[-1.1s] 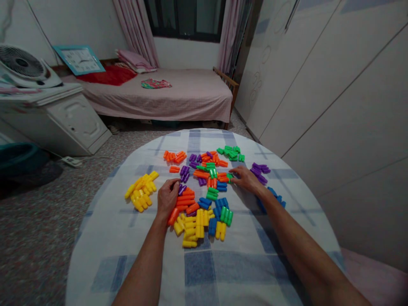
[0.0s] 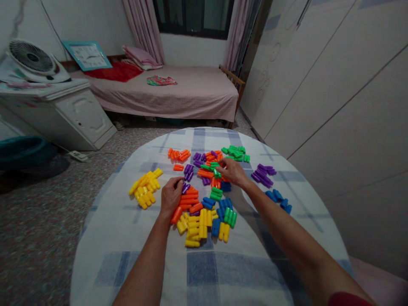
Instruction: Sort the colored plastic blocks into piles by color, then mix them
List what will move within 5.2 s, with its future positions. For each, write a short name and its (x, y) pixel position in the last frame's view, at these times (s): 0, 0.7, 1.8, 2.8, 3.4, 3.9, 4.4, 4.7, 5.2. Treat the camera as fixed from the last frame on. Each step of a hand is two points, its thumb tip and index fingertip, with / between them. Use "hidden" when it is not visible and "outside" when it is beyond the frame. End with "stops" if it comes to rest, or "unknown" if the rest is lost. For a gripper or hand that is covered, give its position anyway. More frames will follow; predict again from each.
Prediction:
green plastic block: (218, 173) (231, 159) stops
purple plastic blocks: (189, 173) (189, 173) (189, 173) (189, 173) (189, 173) (190, 171) (197, 159) (199, 154) (199, 155)
left hand: (182, 181)/(185, 179) (182, 181)/(185, 179) (182, 181)/(185, 179) (185, 189)/(184, 183) (183, 190)/(185, 181) (192, 179)/(192, 166) (197, 164)/(196, 155) (201, 157)/(199, 149) (200, 161)/(196, 152)
right hand: (218, 167)/(219, 164) (233, 162)/(231, 157) (208, 165)/(206, 157) (246, 195)/(240, 189) (244, 196)/(237, 189) (241, 195)/(235, 190) (240, 196)/(234, 191) stops

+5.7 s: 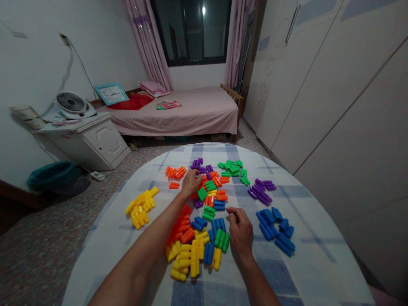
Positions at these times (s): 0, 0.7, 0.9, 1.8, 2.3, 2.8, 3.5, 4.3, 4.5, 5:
orange plastic block: (195, 194) (195, 194) (195, 194) (195, 194) (194, 190) (173, 178) (170, 182) stops
left hand: (200, 176)/(200, 173) (215, 180)/(218, 179) (208, 178)/(211, 177) (204, 165)/(202, 164) (198, 194)/(194, 187) (180, 181)/(177, 174) (180, 187)/(180, 182) (205, 192)/(204, 184) (202, 193)/(203, 185) (207, 197)/(205, 188)

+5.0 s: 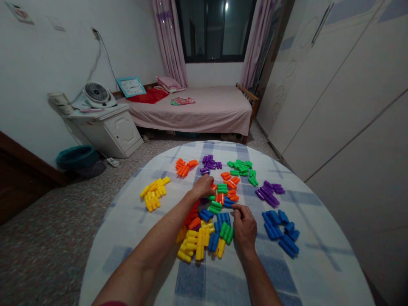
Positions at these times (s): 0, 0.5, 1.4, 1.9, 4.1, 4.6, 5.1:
small bunch of orange blocks: (212, 186) (188, 161) (186, 166) (186, 166) hidden hidden hidden
orange plastic block: (226, 176) (226, 176) (233, 180) (236, 177) (163, 179) stops
bunch of yellow blocks: (187, 247) (187, 247) (187, 247) (187, 247) (187, 247) (178, 246) (182, 246)
left hand: (215, 192)/(213, 183) (191, 162)/(189, 160) (237, 185)/(235, 177) (239, 179)/(238, 175) (191, 248)/(189, 232) (184, 247)/(178, 233) (190, 257)/(188, 240)
right hand: (237, 211)/(232, 208) (237, 211)/(231, 208) (237, 211)/(230, 207) (237, 211)/(231, 207) (240, 236)/(233, 225) (238, 239)/(229, 230) (238, 239)/(230, 230)

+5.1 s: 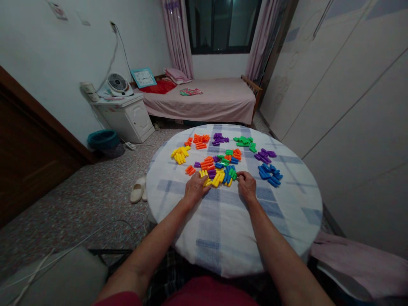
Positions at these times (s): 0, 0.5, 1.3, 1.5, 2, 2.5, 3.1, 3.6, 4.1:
bunch of yellow blocks: (205, 180) (190, 171) (181, 160) stops
long yellow block piece: (218, 178) (218, 178) (218, 178) (218, 178) (218, 178) (220, 176) (171, 156) (169, 156) (165, 159)
left hand: (210, 187)/(208, 179) (194, 173)/(192, 167) (204, 176)/(206, 172) (206, 179)/(208, 175) (209, 178)/(209, 175) (219, 184)/(218, 176) (173, 157)/(169, 154) (172, 160)/(167, 157) (195, 173)/(195, 167)

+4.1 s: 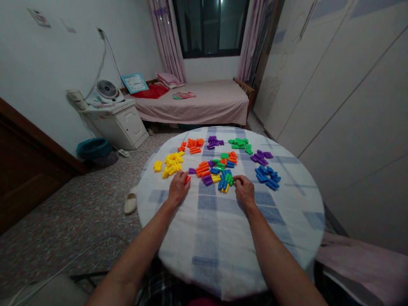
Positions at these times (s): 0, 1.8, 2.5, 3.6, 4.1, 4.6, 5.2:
orange plastic block: (186, 178) (187, 144) (185, 145) hidden hidden hidden hidden
bunch of orange blocks: (203, 170) (203, 170) (203, 170) (206, 173) (198, 161) (191, 143) (188, 146)
left hand: (190, 180)/(190, 173) (192, 148)/(189, 146) (198, 159)/(199, 153) (210, 179)/(212, 172) (201, 164)/(200, 159) (194, 144)/(192, 141) (195, 175)/(196, 171)

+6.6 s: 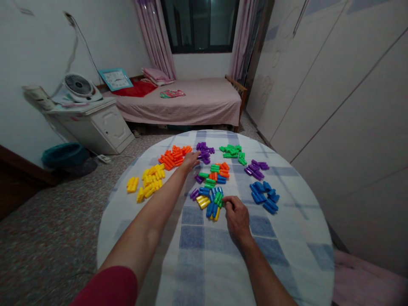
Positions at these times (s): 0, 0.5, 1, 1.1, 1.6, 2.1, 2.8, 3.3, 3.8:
pair of purple blocks: (194, 194) (195, 191) (200, 178) (200, 177) (192, 161) stops
left hand: (204, 151)/(201, 155) (194, 200)/(201, 179) (203, 182)/(205, 174) (203, 181)/(204, 174) (195, 163)/(193, 162) (190, 169)/(189, 166) (190, 178)/(194, 175) stops
right hand: (228, 203)/(222, 201) (228, 203)/(222, 201) (228, 203)/(222, 201) (228, 203)/(222, 202) (228, 203)/(221, 202) (229, 203)/(222, 201) (256, 198)/(252, 194) (226, 184)/(223, 181) (217, 202)/(218, 190)

